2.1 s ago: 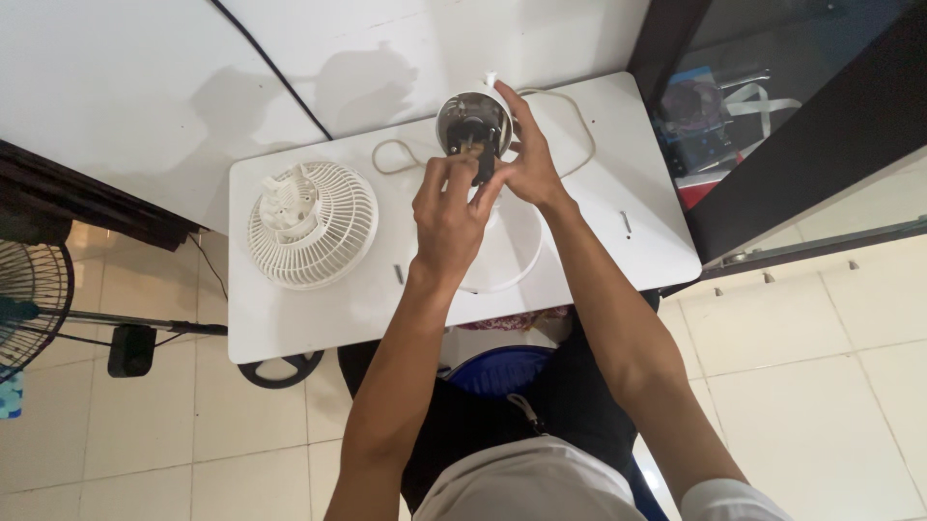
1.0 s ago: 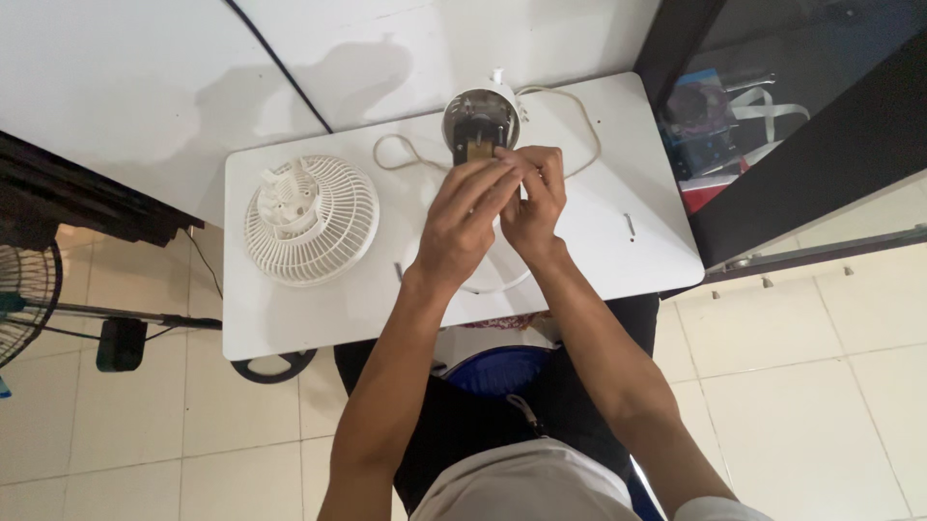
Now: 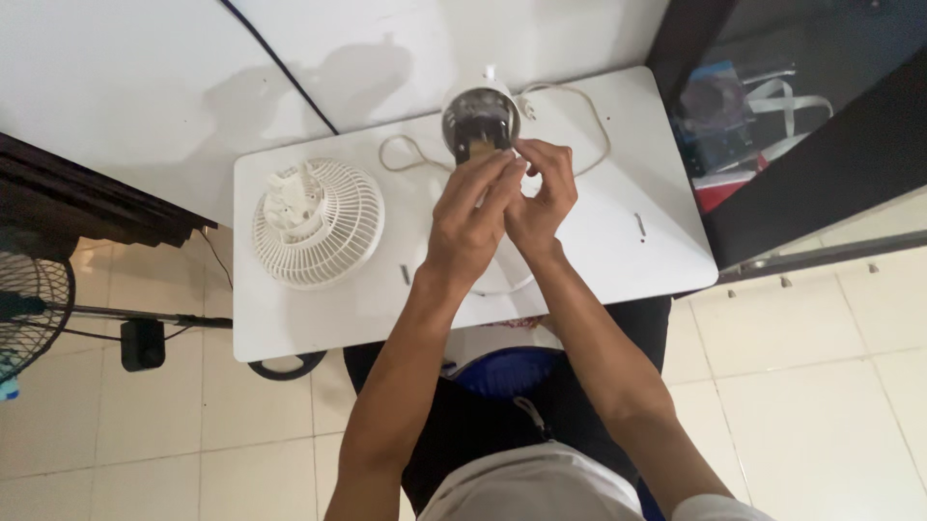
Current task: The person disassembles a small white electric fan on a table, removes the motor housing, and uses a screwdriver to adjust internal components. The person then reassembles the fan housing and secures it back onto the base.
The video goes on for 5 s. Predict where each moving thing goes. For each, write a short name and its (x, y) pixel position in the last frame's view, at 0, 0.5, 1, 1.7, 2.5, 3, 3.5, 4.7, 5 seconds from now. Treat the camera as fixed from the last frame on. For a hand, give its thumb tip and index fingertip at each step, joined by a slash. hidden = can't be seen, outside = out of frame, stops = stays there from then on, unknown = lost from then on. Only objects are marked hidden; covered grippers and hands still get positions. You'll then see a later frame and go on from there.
left hand: (509, 181)/(520, 158) (502, 183)/(519, 155) (507, 177)/(507, 160) (497, 172)/(484, 133) (510, 170)/(480, 142) (483, 172)/(483, 141) (492, 171)/(482, 146) (487, 181)/(476, 145) (502, 176)/(476, 148)
right hand: (514, 156)/(516, 141) (486, 159)/(539, 79) (467, 153)/(502, 78) (476, 150)/(510, 78) (466, 151)/(507, 81) (474, 158)/(509, 79) (477, 146)/(507, 78) (476, 151)/(509, 81) (470, 151)/(512, 81)

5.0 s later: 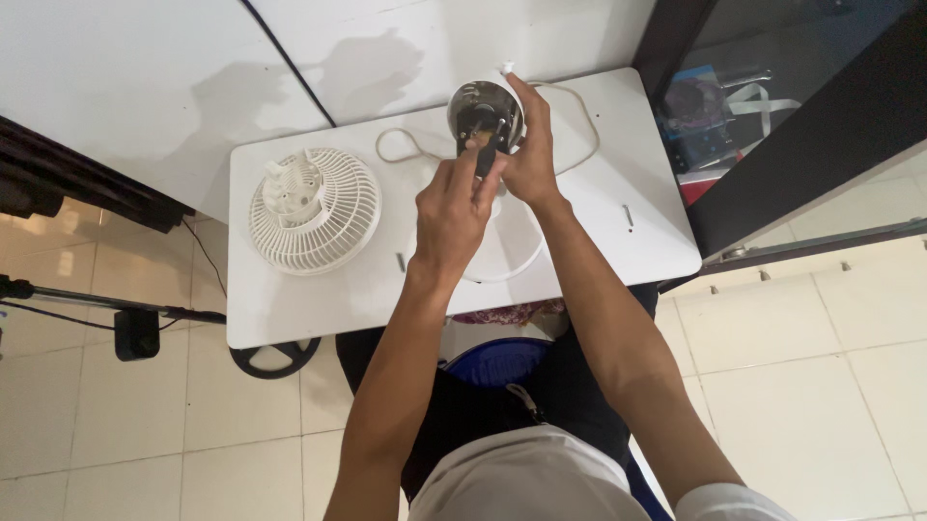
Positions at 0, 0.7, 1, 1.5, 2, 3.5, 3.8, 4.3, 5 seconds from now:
left hand: (502, 166)/(477, 137) (515, 165)/(480, 147) (518, 163)/(483, 138) (527, 174)/(479, 189) (490, 182)/(512, 153) (517, 177)/(522, 155) stops
right hand: (469, 145)/(511, 75) (474, 152)/(509, 77) (487, 153)/(521, 87) (491, 162)/(506, 141) (506, 153)/(505, 138) (510, 156)/(523, 146) (502, 160)/(526, 143) (507, 159)/(527, 141) (506, 157)/(517, 147)

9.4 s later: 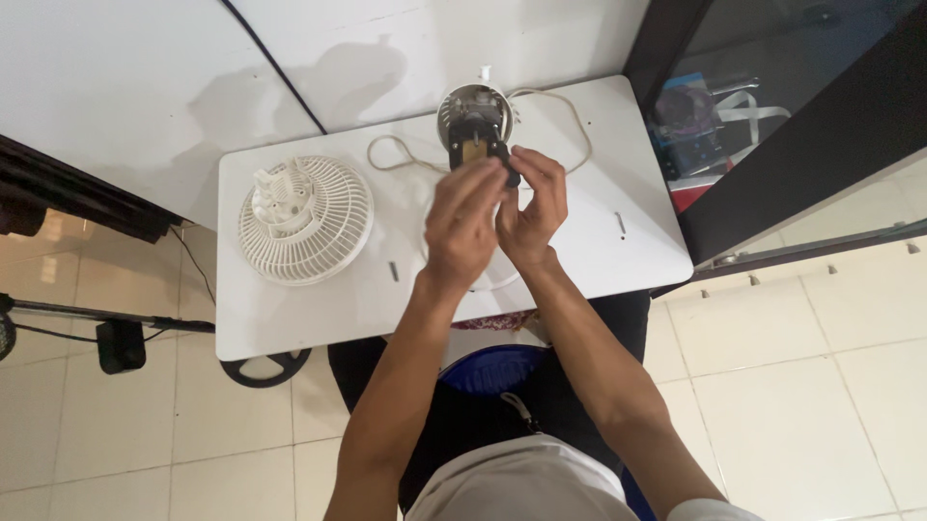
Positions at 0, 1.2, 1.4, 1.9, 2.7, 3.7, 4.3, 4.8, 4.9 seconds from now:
left hand: (497, 187)/(500, 170) (490, 163)/(495, 144) (496, 167)/(497, 147) (498, 166)/(495, 145) (497, 172)/(500, 150) (500, 162)/(499, 144) stops
right hand: (510, 177)/(514, 159) (511, 184)/(508, 170) (502, 180)/(515, 175) (502, 179)/(512, 173) (503, 179)/(506, 177) (502, 177)/(518, 167) (512, 171)/(510, 169) (501, 173)/(520, 168) (508, 171)/(519, 166)

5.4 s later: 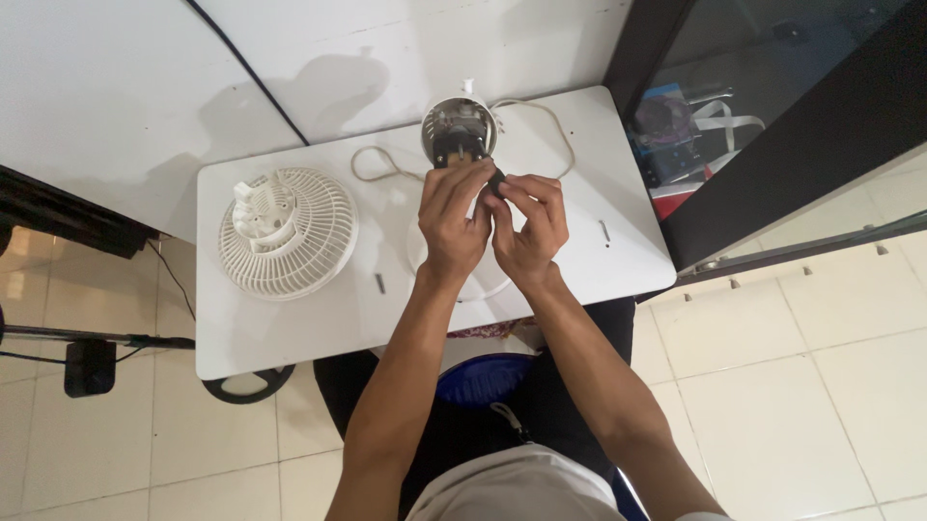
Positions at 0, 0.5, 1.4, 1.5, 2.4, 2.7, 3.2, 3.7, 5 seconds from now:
left hand: (484, 186)/(487, 164) (482, 176)/(486, 158) (483, 190)/(485, 161) (479, 185)/(485, 159) (491, 184)/(484, 168) (500, 188)/(493, 158) (497, 192)/(502, 170) stops
right hand: (490, 191)/(503, 186) (499, 189)/(496, 186) (496, 188)/(503, 179) (495, 190)/(508, 179) (498, 156)/(475, 156) (497, 158)/(476, 159) (506, 147)/(479, 154) (500, 156)/(481, 160) (501, 151)/(482, 152)

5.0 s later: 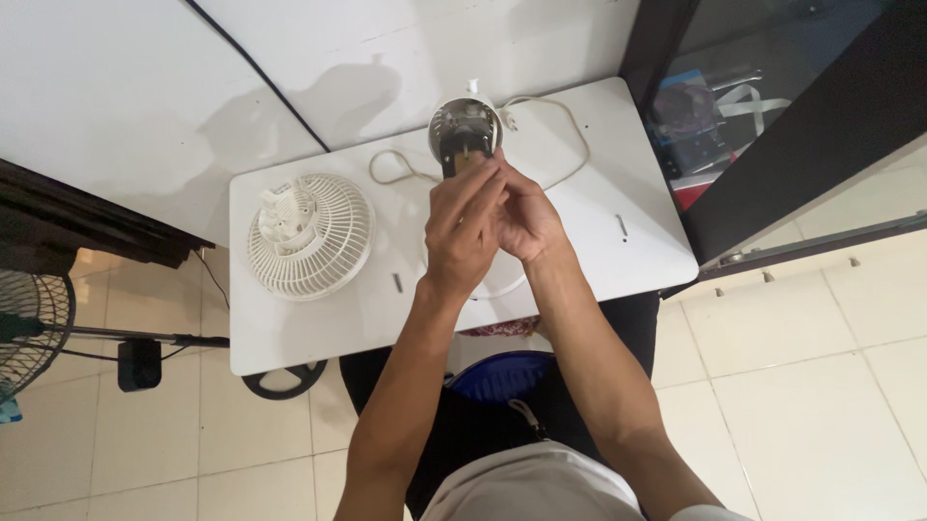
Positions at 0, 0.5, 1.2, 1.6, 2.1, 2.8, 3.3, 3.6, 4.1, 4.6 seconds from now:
left hand: (492, 191)/(501, 173) (488, 192)/(499, 170) (483, 194)/(491, 167) (481, 199)/(494, 169) (486, 202)/(498, 174) (496, 211)/(505, 191) (494, 213)/(503, 194) (502, 210)/(502, 197) (492, 211)/(503, 192) (502, 210)/(498, 185)

